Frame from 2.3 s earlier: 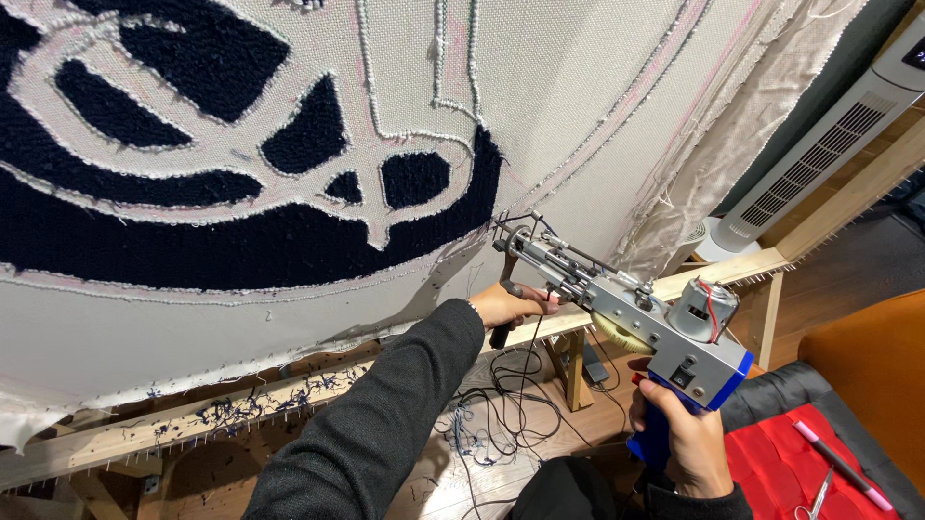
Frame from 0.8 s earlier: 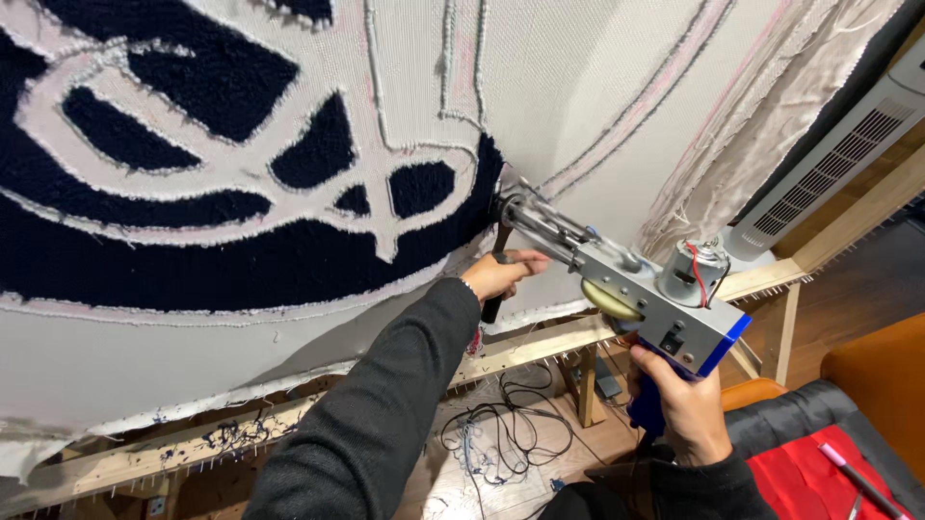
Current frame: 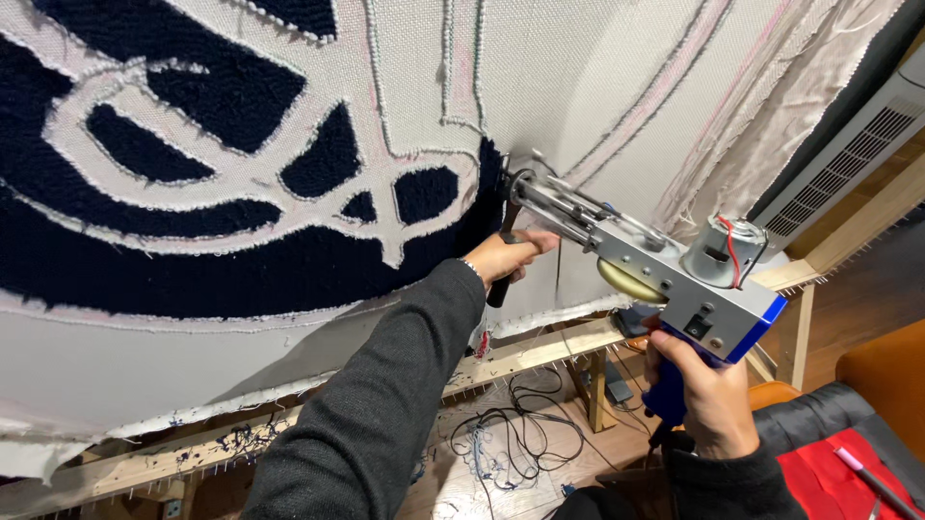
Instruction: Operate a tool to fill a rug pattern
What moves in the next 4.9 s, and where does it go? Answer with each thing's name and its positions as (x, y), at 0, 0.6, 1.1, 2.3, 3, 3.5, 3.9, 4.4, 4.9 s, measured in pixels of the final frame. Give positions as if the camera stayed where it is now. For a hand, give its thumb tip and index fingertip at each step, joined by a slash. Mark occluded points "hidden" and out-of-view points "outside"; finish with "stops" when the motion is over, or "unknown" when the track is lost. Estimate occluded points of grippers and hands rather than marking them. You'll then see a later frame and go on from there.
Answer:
silver and blue tufting gun: (661, 274) (698, 296) (754, 354) (660, 346) (629, 314) (644, 299) (656, 282) (665, 270) (710, 317)
navy yarn strand: (559, 267) (580, 309) (602, 353) (547, 355) hidden hidden hidden hidden hidden
left hand: (544, 245)/(555, 237) (582, 265)/(585, 262) (630, 315)/(634, 321) (564, 323)/(570, 323) (548, 281)/(549, 281) (548, 267)/(551, 259) (553, 252)/(551, 245) (558, 239)/(557, 232) (585, 278)/(589, 270)
right hand: (652, 333)/(652, 330) (695, 361)/(704, 368) (759, 430)/(745, 418) (664, 403)/(669, 409) (627, 367)/(637, 368) (639, 355)/(647, 360) (649, 342)/(657, 338) (662, 330)/(660, 328) (730, 379)/(719, 375)

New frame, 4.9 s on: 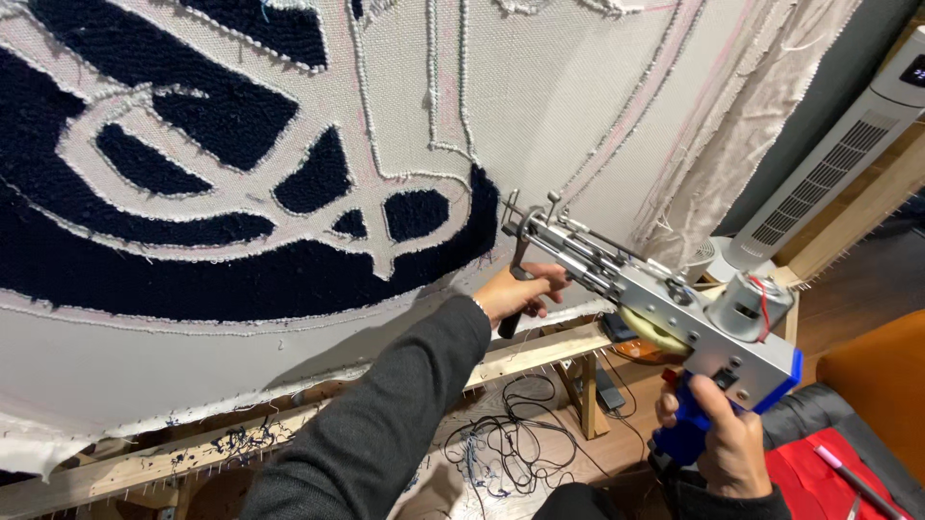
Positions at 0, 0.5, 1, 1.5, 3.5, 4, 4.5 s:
silver and blue tufting gun: (676, 318) (678, 389) outside outside hidden hidden outside
navy yarn strand: hidden hidden hidden hidden outside outside (653, 471)
left hand: (560, 281)/(566, 275) (551, 368)/(545, 372) outside outside unknown
right hand: (694, 376)/(686, 373) (716, 481)/(709, 434) outside outside outside outside/(593, 488) (670, 470)/(657, 439)

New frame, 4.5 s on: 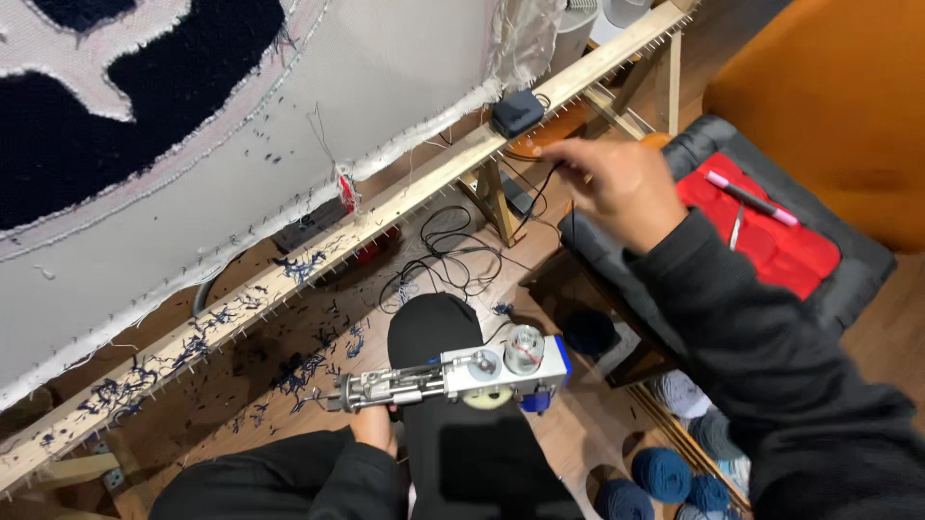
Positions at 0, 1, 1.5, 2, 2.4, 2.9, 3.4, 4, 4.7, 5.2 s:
silver and blue tufting gun: (465, 376) (439, 358) (445, 345) (460, 341) (467, 346) (452, 346) stops
navy yarn strand: (545, 185) (531, 265) (526, 298) (510, 294) (500, 290) (457, 286) (412, 219) (366, 219) (377, 195) (345, 278)
left hand: (376, 392)/(374, 396) (381, 408)/(376, 400) (368, 378)/(362, 364) (378, 363)/(375, 356) (390, 371)/(371, 356) (298, 333)/(280, 298) (297, 247)/(315, 264) (361, 209)/(372, 228) (284, 101)/(285, 107) (314, 265)/(317, 266)

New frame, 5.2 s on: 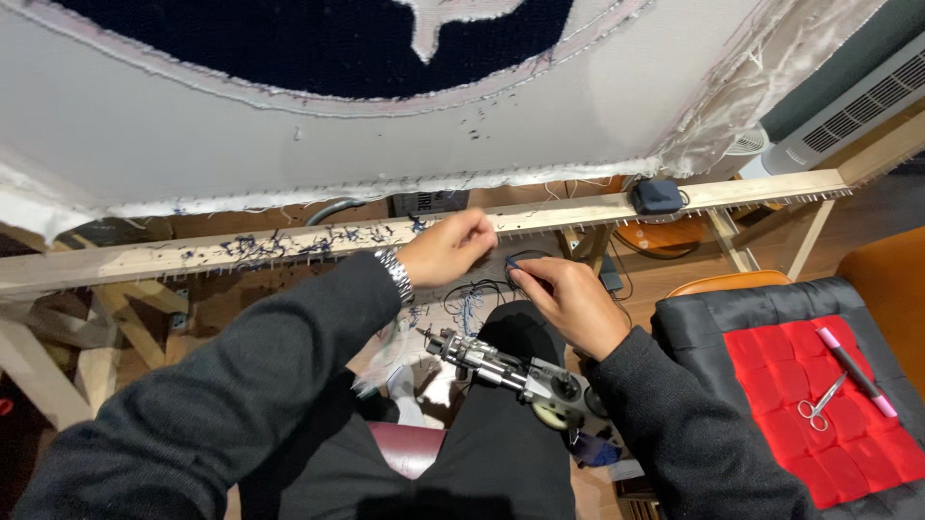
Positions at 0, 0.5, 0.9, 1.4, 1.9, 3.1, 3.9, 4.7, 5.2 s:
navy yarn strand: (512, 264) (462, 304) (465, 335) (475, 353) (466, 348) (482, 265) (494, 253) (436, 324) (434, 324)
left hand: (491, 241)/(490, 243) (461, 298)/(463, 310) (471, 341)/(470, 328) (450, 355)/(449, 342) (447, 359)/(450, 331) (402, 315)/(400, 313) (422, 343)/(429, 333) (425, 340)/(421, 323) (419, 345)/(425, 335)
right hand: (519, 273)/(510, 267) (474, 313)/(472, 317) (472, 340)/(465, 330) (480, 360)/(478, 356) (473, 355)/(471, 352) (485, 247)/(475, 251) (492, 256)/(485, 259) (432, 335)/(438, 333) (434, 330)/(439, 335)

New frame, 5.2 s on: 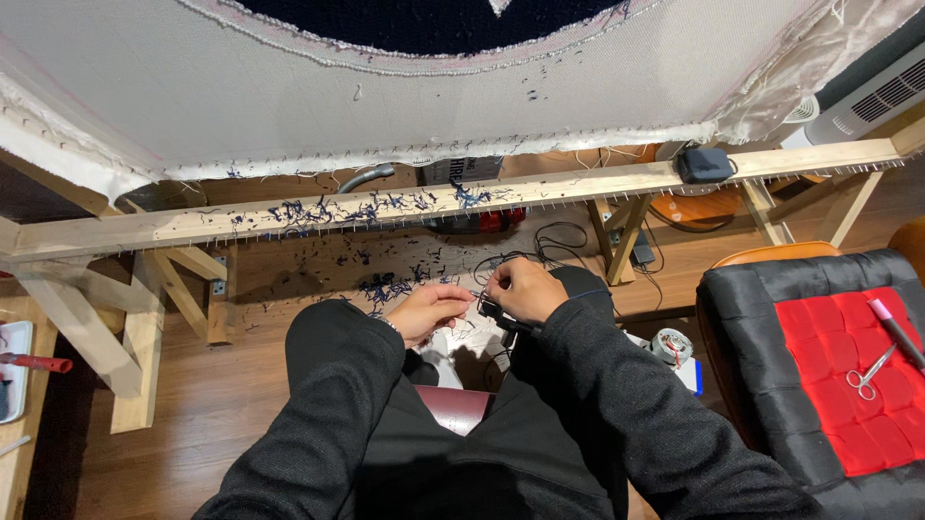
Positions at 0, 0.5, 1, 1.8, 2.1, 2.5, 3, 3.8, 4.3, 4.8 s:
left hand: (467, 307)/(471, 298) (475, 303)/(474, 284) (490, 292)/(492, 278) (489, 288)/(493, 275) (487, 285)/(495, 280) (485, 287)/(491, 284) (494, 294)/(495, 287) (493, 298)/(490, 292) (488, 304)/(485, 304) (465, 308)/(466, 295)
right hand: (488, 291)/(491, 297) (488, 288)/(494, 293) (502, 281)/(510, 284) (503, 285)/(494, 275) (503, 284)/(495, 277) (507, 287)/(506, 291) (505, 289)/(506, 293) (500, 288)/(501, 294) (503, 290)/(507, 295) (497, 294)/(502, 299)

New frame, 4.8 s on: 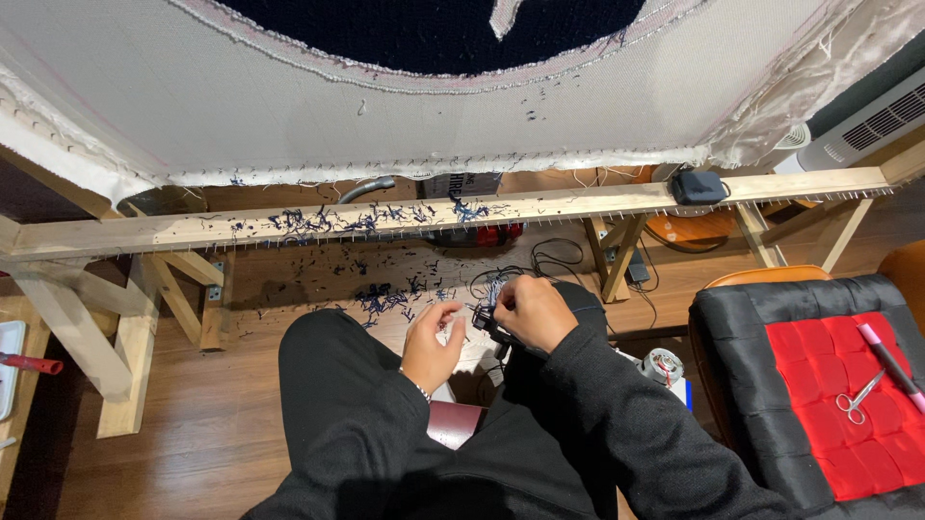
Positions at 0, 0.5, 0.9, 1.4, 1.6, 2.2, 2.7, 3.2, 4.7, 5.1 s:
navy yarn strand: (493, 298) (485, 305) (487, 303) (492, 309) (493, 309) (490, 310) (490, 310) (489, 309) (476, 292) (450, 213)
red and white wire yarn threader: hidden hidden hidden (465, 309) (465, 310) (466, 309) hidden hidden hidden (464, 272)
left hand: (461, 321)/(462, 308) (465, 313)/(467, 310) (468, 316)/(469, 307) (473, 315)/(475, 302) (472, 316)/(474, 306) (474, 314)/(477, 304) (471, 316)/(474, 304) (472, 318)/(478, 312) (384, 294)/(386, 288) (453, 235)/(453, 223)
right hand: (493, 308)/(498, 313) (488, 308)/(487, 311) (489, 307)/(493, 310) (499, 313)/(504, 316) (500, 314)/(506, 316) (498, 318)/(507, 320) (501, 315)/(508, 319) (499, 315)/(510, 318) (485, 301)/(490, 290) (445, 210)/(445, 206)

